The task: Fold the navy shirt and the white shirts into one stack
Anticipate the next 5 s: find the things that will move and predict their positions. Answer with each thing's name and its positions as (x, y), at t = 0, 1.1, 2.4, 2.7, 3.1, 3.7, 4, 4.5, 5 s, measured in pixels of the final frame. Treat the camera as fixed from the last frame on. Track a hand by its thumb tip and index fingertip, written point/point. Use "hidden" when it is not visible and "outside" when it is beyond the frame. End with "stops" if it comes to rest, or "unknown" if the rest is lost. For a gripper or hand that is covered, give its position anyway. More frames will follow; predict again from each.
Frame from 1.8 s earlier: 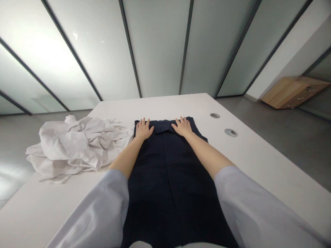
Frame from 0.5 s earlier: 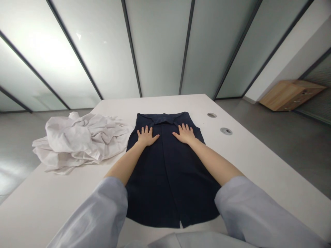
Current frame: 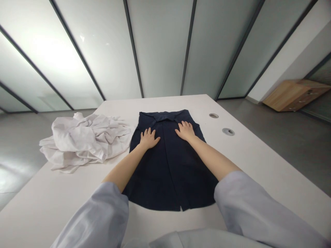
navy shirt: (168, 153) (166, 136) stops
left hand: (160, 137)/(154, 130) (163, 128)/(157, 123) (160, 151)/(157, 144) (161, 153)/(160, 148) (167, 160)/(166, 153) (167, 160)/(168, 153) (167, 161)/(170, 157) (167, 161)/(170, 157) (170, 165)/(170, 156)
right hand: (174, 130)/(178, 124) (167, 126)/(172, 121) (176, 152)/(176, 144) (177, 153)/(178, 151) (172, 164)/(179, 164) (174, 160)/(177, 163) (171, 162)/(177, 164) (176, 162)/(178, 166) (172, 160)/(173, 163)

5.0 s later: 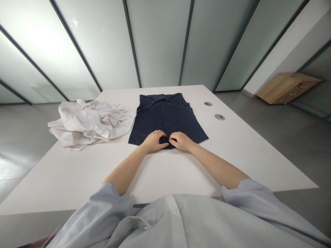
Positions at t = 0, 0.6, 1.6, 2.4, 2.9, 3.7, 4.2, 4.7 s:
left hand: (167, 145)/(168, 138) (168, 145)/(170, 143) (151, 140)/(157, 136) (135, 140)/(143, 140) (138, 107)/(141, 109) (155, 119)/(152, 113) unknown
right hand: (170, 140)/(170, 144) (172, 141)/(171, 144) (187, 137)/(179, 134) (203, 135)/(193, 135) unknown

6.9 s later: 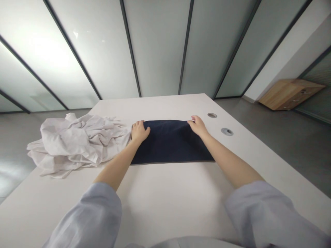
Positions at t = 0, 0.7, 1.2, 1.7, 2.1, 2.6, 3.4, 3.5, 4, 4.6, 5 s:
navy shirt: (169, 141) (167, 132) (166, 133) (167, 130) (167, 131) (166, 131) (167, 133) (166, 133) (168, 142) stops
left hand: (149, 128)/(144, 122) (166, 136)/(161, 129) (164, 145)/(158, 137) (163, 142)/(157, 134) (149, 140)/(142, 132) (147, 144)/(142, 138) (159, 150)/(157, 143) (163, 153)/(160, 146) (170, 161)/(173, 157) (152, 137)/(149, 133) (151, 133)/(141, 125)
right hand: (187, 121)/(189, 118) (166, 131)/(169, 126) (167, 133)/(167, 129) (164, 140)/(167, 132) (184, 139)/(187, 132) (189, 135)/(193, 128) (174, 132)/(173, 132) (174, 132)/(174, 130) (181, 131)/(177, 131) (186, 131)/(186, 131) (185, 132)/(186, 125)

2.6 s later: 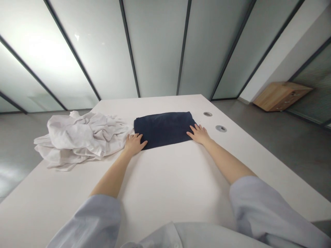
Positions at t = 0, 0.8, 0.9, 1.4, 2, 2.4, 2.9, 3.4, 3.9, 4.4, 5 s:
navy shirt: (165, 129) (165, 130) (165, 130) (167, 138) (168, 140) (168, 140) (166, 142) stops
left hand: (147, 140)/(142, 135) (158, 145)/(156, 140) (162, 148)/(159, 142) (169, 154)/(172, 151) (152, 134)/(148, 131) (151, 131)/(141, 123) (148, 132)/(148, 125) (146, 131)/(150, 129) (150, 134)/(150, 129) (142, 130)/(147, 128) (151, 137)/(150, 131)
right hand: (187, 132)/(190, 126) (172, 130)/(172, 130) (172, 129)/(172, 129) (179, 129)/(175, 129) (184, 129)/(184, 129) (183, 130)/(184, 123) (183, 130)/(180, 128) stops

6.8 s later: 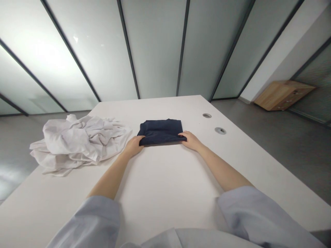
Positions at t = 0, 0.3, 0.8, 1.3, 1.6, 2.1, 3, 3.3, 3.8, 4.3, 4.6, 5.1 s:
navy shirt: (161, 132) (161, 130) (161, 131) (160, 132) (161, 133) (160, 136) (161, 138) (161, 138) (162, 137) (167, 139) (168, 139) (206, 125)
left hand: (142, 146)/(146, 137) (140, 143)/(143, 137) (142, 144)/(145, 140) (141, 142)/(143, 140) (141, 137)/(142, 137) (137, 133)/(138, 137) (158, 136)/(157, 129) (159, 135)/(155, 131) (137, 132)/(134, 128) (138, 134)/(136, 129) stops
right hand: (182, 141)/(177, 137) (182, 139)/(177, 137) (182, 140)/(177, 138) (183, 137)/(178, 135) (183, 133)/(181, 135) (182, 131)/(183, 137) (172, 130)/(170, 127) (161, 134)/(162, 130) (169, 134)/(173, 132) (159, 144)/(162, 132) (162, 144)/(162, 135) (199, 129)/(200, 123)

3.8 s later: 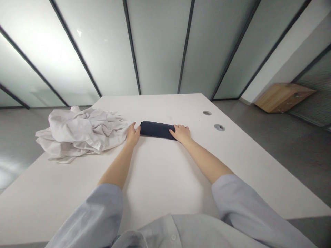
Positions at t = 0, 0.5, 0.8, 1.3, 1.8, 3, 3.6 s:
navy shirt: (163, 131) (168, 132) (169, 132) (206, 121) (219, 121) stops
left hand: (139, 126)/(136, 122) (140, 128)/(138, 123) (140, 128)/(137, 124) (141, 129)/(138, 125) (142, 130)/(140, 127) (143, 132)/(144, 131) (143, 132)/(144, 131)
right hand: (170, 129)/(174, 127) (160, 138)/(163, 126) (163, 138)/(163, 129) (199, 125)/(201, 120) (214, 125)/(214, 121) (182, 133)/(179, 131) (181, 132)/(179, 131)

